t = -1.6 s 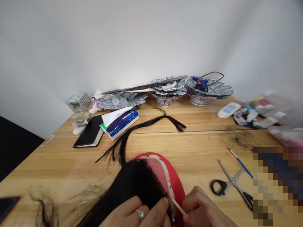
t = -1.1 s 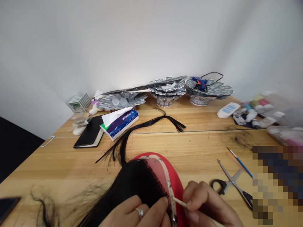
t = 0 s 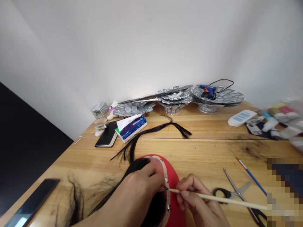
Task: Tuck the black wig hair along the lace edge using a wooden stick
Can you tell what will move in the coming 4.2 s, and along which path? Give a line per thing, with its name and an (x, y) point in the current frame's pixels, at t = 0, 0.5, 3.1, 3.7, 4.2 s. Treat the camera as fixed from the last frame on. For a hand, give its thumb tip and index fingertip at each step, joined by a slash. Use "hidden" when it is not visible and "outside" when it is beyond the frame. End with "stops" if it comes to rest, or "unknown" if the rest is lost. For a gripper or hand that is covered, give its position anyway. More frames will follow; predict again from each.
left hand: (155, 188)/(168, 196) (161, 196)/(169, 191) (163, 215)/(164, 204) (163, 219)/(168, 203) (164, 217)/(167, 202)

